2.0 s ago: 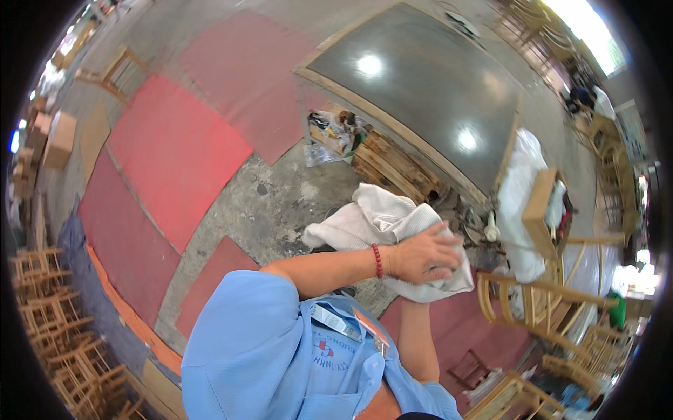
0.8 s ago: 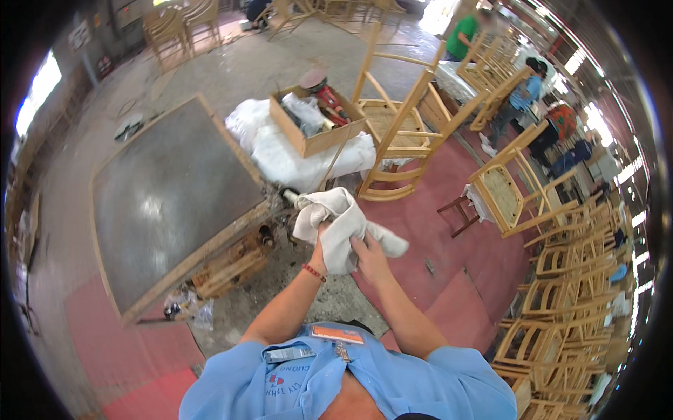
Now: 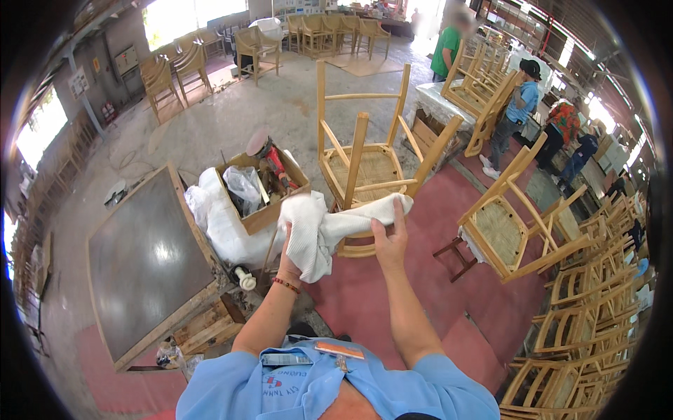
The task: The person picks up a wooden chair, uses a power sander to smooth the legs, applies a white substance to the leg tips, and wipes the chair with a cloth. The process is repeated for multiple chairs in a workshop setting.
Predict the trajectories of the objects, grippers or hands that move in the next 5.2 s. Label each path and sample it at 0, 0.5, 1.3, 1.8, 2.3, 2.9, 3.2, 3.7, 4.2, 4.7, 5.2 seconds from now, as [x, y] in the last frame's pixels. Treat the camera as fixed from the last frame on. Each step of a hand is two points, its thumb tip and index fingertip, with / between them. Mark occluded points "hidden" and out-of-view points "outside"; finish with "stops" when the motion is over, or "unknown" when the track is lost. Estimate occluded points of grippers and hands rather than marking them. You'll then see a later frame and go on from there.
white cloth: [316, 228] [319, 162] [413, 178] [420, 147] [451, 159] [442, 163] [411, 182] [273, 273] [210, 408] [182, 408] [181, 397]
left hand: [289, 222]/[310, 214] [305, 162]/[317, 160] [414, 192]/[418, 184] [412, 160]/[409, 153] [442, 188]/[446, 180] [435, 190]/[436, 183] [411, 190]/[413, 188] [251, 290]/[261, 269] [205, 397]/[211, 396] [158, 411]/[158, 403] [164, 417]/[166, 415]
right hand: [375, 221]/[395, 199] [354, 135]/[379, 126] [456, 149]/[476, 157] [443, 111]/[465, 109] [489, 109]/[487, 110] [475, 128]/[477, 125] [428, 166]/[427, 164] [300, 281]/[277, 268] [221, 398]/[203, 386] [207, 401]/[202, 400] [198, 359]/[197, 356]

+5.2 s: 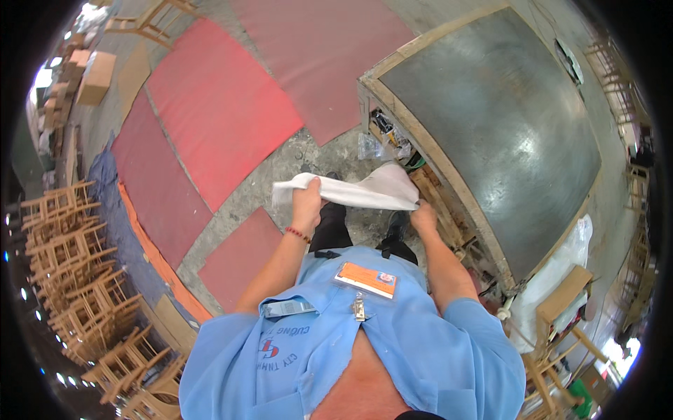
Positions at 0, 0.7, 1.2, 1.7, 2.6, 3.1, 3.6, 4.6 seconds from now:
white cloth: [357, 191] [392, 143] [396, 142] [389, 141] [399, 132] [393, 136] [398, 143] [398, 143]
left hand: [317, 178]/[321, 177] [400, 124]/[396, 124] [332, 191]/[325, 190] [320, 197]/[316, 200] [403, 133]/[399, 128] [325, 213]/[317, 211] [313, 182]/[307, 188] [419, 276]/[419, 267]
right hand: [415, 209]/[416, 202] [419, 152]/[428, 146] [406, 157]/[423, 153] [413, 147]/[419, 147] [429, 167]/[434, 169] [410, 159]/[417, 152] [389, 227]/[390, 226] [360, 351]/[358, 348]

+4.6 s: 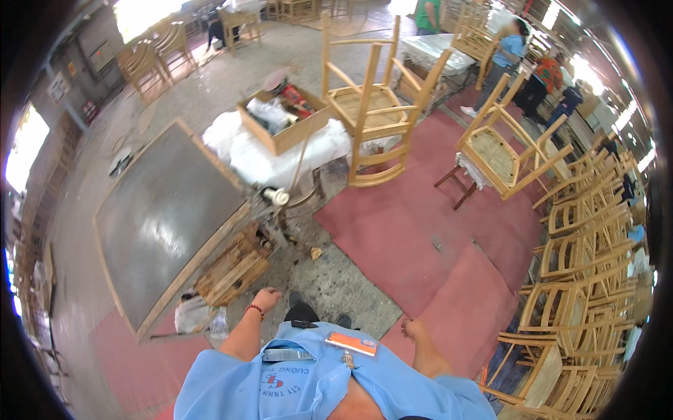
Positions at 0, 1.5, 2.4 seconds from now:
left hand: [279, 294]/[277, 294] [418, 333]/[418, 328] outside
right hand: [402, 321]/[401, 323] outside outside

